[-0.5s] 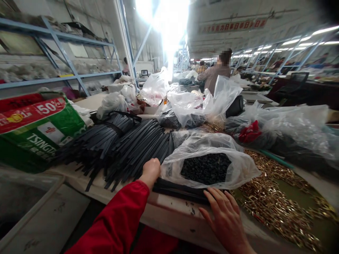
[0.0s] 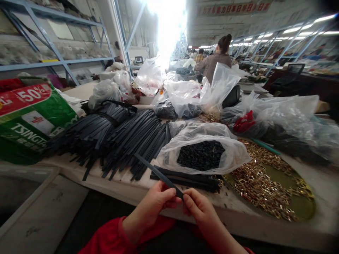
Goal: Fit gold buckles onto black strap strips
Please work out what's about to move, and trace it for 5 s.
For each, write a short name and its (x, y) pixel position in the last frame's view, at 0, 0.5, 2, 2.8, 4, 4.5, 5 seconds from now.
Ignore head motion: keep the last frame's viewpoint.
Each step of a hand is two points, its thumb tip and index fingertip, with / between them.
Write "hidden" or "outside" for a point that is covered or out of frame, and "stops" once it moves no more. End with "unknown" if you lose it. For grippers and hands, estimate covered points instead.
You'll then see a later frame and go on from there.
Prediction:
black strap strip: (160, 176) (178, 191) (188, 188) (187, 187) (195, 193) (195, 192) (194, 184)
left hand: (179, 192)/(178, 186) (184, 194)/(183, 197) (192, 191)/(194, 193) (186, 189)/(191, 197) (196, 196)/(195, 195) (196, 192)/(191, 197) (197, 187)/(197, 194)
right hand: (184, 195)/(182, 203) (194, 182)/(194, 192) (202, 179)/(199, 176) (196, 182)/(193, 179) (249, 169)/(248, 167) (241, 163)/(242, 163) (209, 181)/(205, 181)

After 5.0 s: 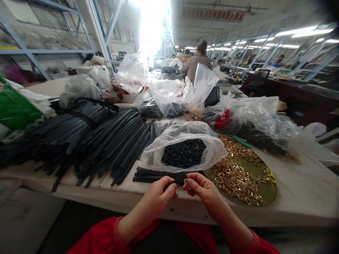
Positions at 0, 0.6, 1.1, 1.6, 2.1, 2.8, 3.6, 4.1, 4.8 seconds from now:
black strap strip: (174, 183) (166, 187) (167, 195) (172, 197) (173, 197) (169, 188) (165, 190) (163, 177) (164, 188)
gold buckle: (185, 182) (173, 192) (175, 189) (169, 198) (169, 197) (170, 196) (170, 195) hidden hidden
left hand: (176, 186)/(177, 193) (169, 188)/(167, 198) (171, 199)/(173, 201) (174, 200)/(171, 207) (174, 201)/(168, 208) (172, 190)/(172, 192) (168, 191)/(167, 193) (165, 177)/(165, 182) (166, 190)/(166, 196)
right hand: (188, 179)/(185, 179) (175, 186)/(175, 186) (175, 190)/(176, 192) (176, 191)/(172, 200) (172, 199)/(174, 203) (193, 156)/(193, 158) (193, 155)/(191, 152) (175, 177)/(171, 175) (174, 182)/(170, 183)

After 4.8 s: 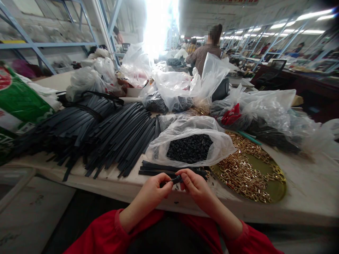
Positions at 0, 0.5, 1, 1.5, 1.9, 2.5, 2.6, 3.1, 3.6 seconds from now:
black strap strip: (171, 182) (173, 186) (173, 187) (171, 194) (177, 197) (179, 206) (180, 207) (180, 204) (184, 184)
gold buckle: hidden (176, 201) (171, 183) (178, 191) (189, 188) (193, 199) hidden hidden hidden
left hand: (172, 183)/(172, 189) (177, 187)/(179, 191) (172, 189)/(173, 180) (175, 193)/(172, 193) (181, 204)/(178, 202) (183, 207)/(180, 206) (184, 211)/(180, 210) (183, 209)/(185, 200) (188, 187)/(189, 182)
right hand: (180, 176)/(176, 177) (181, 182)/(173, 181) (185, 183)/(178, 187) (178, 197)/(181, 195) (181, 188)/(187, 193) (182, 200)/(185, 202) (182, 207)/(184, 209) (185, 205)/(180, 201) (201, 181)/(197, 177)

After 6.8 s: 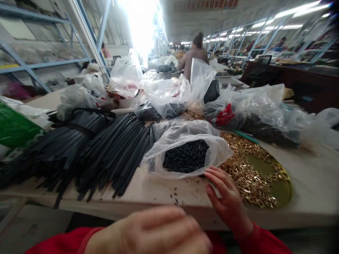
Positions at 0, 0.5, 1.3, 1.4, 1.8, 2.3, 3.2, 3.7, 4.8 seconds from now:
black strap strip: hidden (134, 153) (157, 211) (166, 215) (167, 201) (166, 187) (170, 181) (172, 185) (183, 192)
right hand: (212, 185)/(207, 173) (185, 177)/(178, 167) (192, 174)/(191, 180) (189, 178)/(189, 183) (192, 160)/(190, 158) (192, 161)/(192, 161) (181, 171)/(178, 171) (186, 170)/(184, 169) (229, 169)/(230, 171)

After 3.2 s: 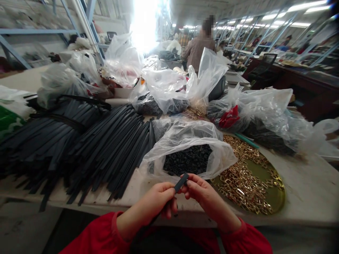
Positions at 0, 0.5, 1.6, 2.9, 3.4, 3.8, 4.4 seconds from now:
black strap strip: (174, 191) (175, 194) (188, 205) (185, 188) (183, 188) (180, 191) (182, 200)
gold buckle: hidden hidden hidden (194, 196) (186, 208) (196, 188) (188, 196)
left hand: (179, 188)/(185, 194) (178, 193)/(184, 198) (190, 210)/(186, 217) (195, 193)/(189, 200) (192, 194)/(186, 202) (181, 192)/(178, 203) (187, 203)/(185, 208)
right hand: (187, 181)/(182, 179) (190, 179)/(187, 176) (232, 177)/(232, 178) (195, 200)/(195, 201) (187, 201)/(189, 200) (200, 190)/(199, 185) (191, 196)/(190, 194)

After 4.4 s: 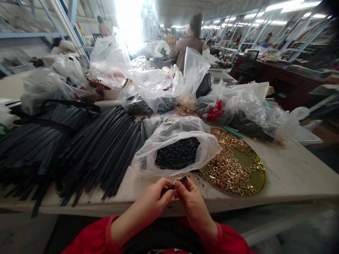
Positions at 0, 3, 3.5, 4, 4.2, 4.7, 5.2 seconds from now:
black strap strip: (169, 188) (175, 194) (168, 192) (162, 185) (161, 178) (158, 179) (156, 193)
gold buckle: (175, 184) hidden hidden hidden hidden hidden (161, 193)
left hand: (173, 190)/(173, 195) (178, 196)/(175, 197) (171, 193)/(169, 196) (164, 185)/(163, 188) (163, 178)/(162, 182) (160, 180)/(162, 185) (155, 197)/(156, 187)
right hand: (177, 183)/(177, 183) (207, 157)/(204, 148) (208, 157)/(205, 155) (184, 154)/(183, 156) (183, 152)/(184, 154) (166, 173)/(169, 176) (166, 191)/(165, 188)

